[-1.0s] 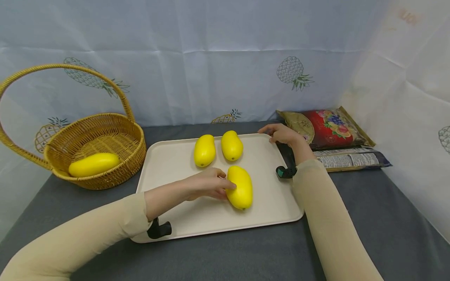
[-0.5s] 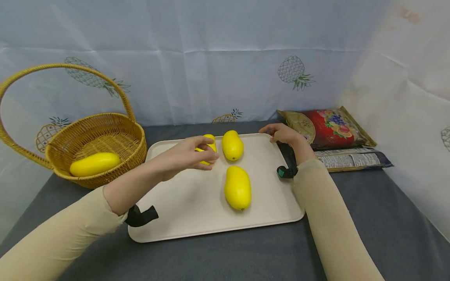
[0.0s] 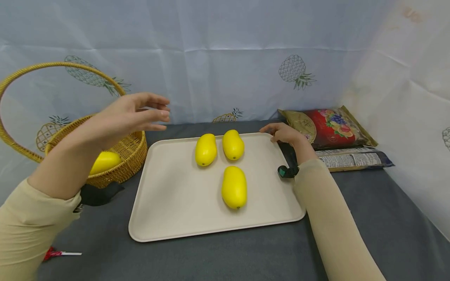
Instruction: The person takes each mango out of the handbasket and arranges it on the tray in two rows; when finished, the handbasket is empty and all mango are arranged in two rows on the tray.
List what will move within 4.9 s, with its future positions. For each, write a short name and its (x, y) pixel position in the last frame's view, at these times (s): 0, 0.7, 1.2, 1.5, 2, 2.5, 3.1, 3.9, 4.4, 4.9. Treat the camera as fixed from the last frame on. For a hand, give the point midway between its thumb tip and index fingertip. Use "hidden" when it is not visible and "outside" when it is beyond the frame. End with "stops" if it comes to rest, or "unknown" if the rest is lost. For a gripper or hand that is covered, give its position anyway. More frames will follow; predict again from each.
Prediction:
yellow mango: (99, 162) (99, 162) (99, 162) (99, 162) (99, 162) (98, 163) (100, 153) (162, 126) (191, 147) (201, 165)
left hand: (167, 107) (111, 101) (100, 119) (105, 135) (107, 151) (106, 157) (108, 146) (163, 113) (187, 137) (195, 155)

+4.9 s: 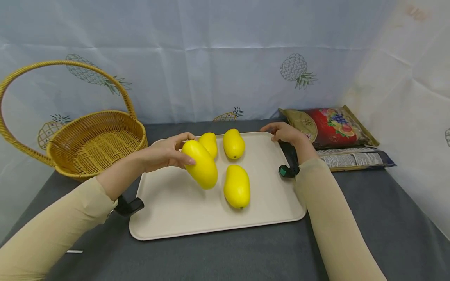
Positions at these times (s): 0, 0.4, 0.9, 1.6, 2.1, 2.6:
yellow mango: (200, 164) (200, 174) (197, 182) (198, 182) (202, 188) hidden
left hand: (196, 154) (195, 165) (191, 179) (192, 184) (196, 189) unknown

